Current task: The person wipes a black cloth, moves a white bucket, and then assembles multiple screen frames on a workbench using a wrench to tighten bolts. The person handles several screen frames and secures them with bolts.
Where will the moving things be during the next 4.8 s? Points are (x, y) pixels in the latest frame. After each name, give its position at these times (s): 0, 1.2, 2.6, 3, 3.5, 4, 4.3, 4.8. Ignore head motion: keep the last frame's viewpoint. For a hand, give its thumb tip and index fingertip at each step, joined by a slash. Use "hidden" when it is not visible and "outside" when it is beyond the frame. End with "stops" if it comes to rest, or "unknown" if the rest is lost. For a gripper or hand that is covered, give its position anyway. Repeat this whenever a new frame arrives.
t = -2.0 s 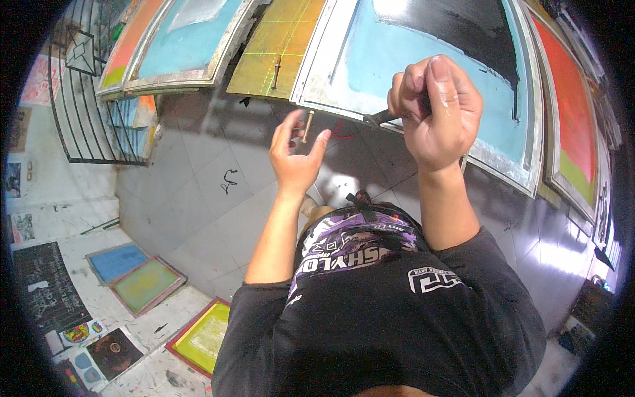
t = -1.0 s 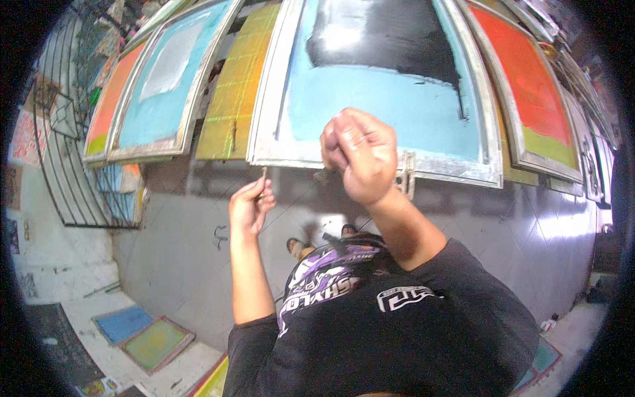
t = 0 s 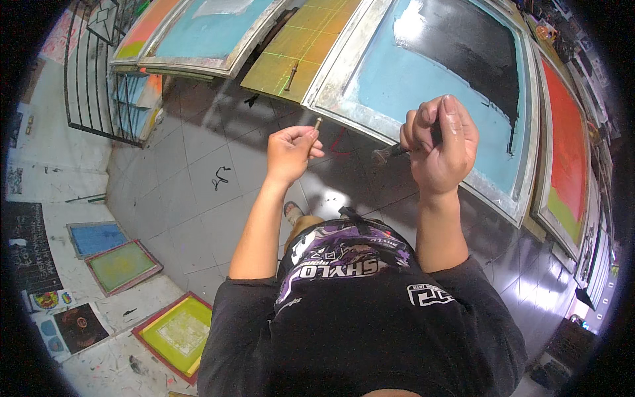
steel wrench: (395, 151) (401, 150) (390, 193) (325, 236) (327, 253) (333, 249) (341, 250) (300, 236)
long brass bolt: (316, 125) (312, 126) hidden hidden hidden (376, 180) (361, 205) (332, 202)
left hand: (316, 133)/(315, 130) (316, 131)/(309, 124) (268, 169)/(274, 171) (326, 240)/(330, 233) (332, 250)/(334, 252) (337, 249)/(339, 250) (344, 246)/(345, 248) (305, 235)/(305, 235)
right hand: (451, 97)/(430, 123) (447, 98)/(427, 119) (426, 155)/(412, 171) (342, 205)/(337, 210) (369, 220)/(374, 209) (372, 185)/(376, 181) (359, 208)/(364, 205) (332, 203)/(335, 204)

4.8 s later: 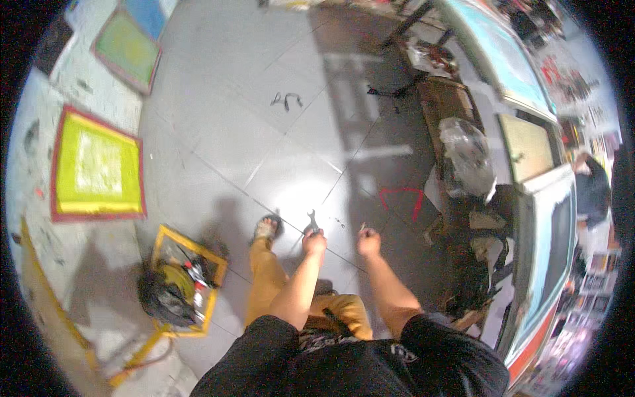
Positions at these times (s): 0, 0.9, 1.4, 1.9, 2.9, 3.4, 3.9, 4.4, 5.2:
steel wrench: (313, 226) (439, 148) (487, 154) (505, 263) (506, 327) (503, 328) (506, 324) stops
long brass bolt: (363, 229) (452, 197) (524, 163) stops
brass hex-head bolt: hidden (528, 308) (528, 308) (528, 308) (520, 310) (516, 308) (512, 305) (509, 304) (505, 303)
left hand: (318, 230)/(318, 230) (450, 145)/(448, 150) (480, 156)/(482, 156) (507, 257)/(519, 260) (505, 302)/(532, 286) (505, 298)/(530, 284) (505, 299)/(531, 284) (503, 303)/(530, 284) (503, 298)/(527, 281)
right hand: (362, 230)/(362, 233) (525, 166)/(523, 166) (548, 187)/(559, 184) (495, 274)/(501, 271) (500, 336)/(507, 333) (499, 335)/(505, 330) (502, 331)/(507, 324) (499, 332)/(508, 324) (499, 329)/(512, 322)

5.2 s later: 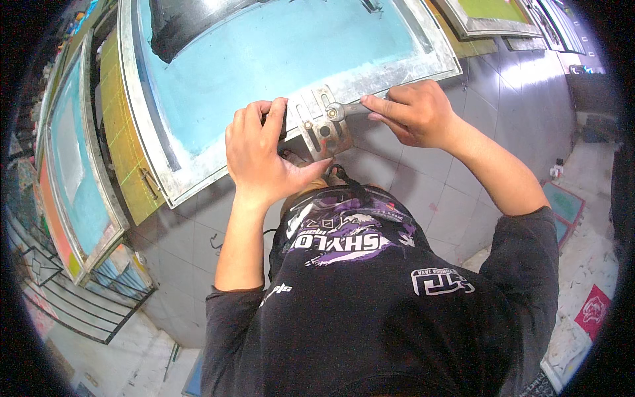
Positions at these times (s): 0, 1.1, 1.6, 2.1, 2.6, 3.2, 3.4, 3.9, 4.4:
steel wrench: (365, 108) (368, 102) (348, 82) (354, 107) (361, 145) (308, 110) (432, 142) (454, 154) (446, 149)
brass hex-head bolt: (332, 113) (333, 113) (336, 113) (334, 112) (330, 112) (327, 107) (328, 108) (321, 112) (317, 106)
left hand: (316, 156)/(285, 103) (317, 156)/(286, 101) (316, 158)/(286, 103) (319, 156)/(288, 109) (317, 152)/(281, 102) (328, 157)/(292, 96) (323, 130)/(317, 104) (335, 130)/(320, 115) (322, 116)/(320, 101)
right hand: (378, 119)/(365, 103) (381, 77)/(401, 91) (337, 47)/(347, 41) (225, 155)/(213, 143) (382, 193)/(382, 184) (220, 111)/(195, 128) (389, 91)/(300, 68) (473, 90)/(443, 83) (454, 89)/(428, 86)

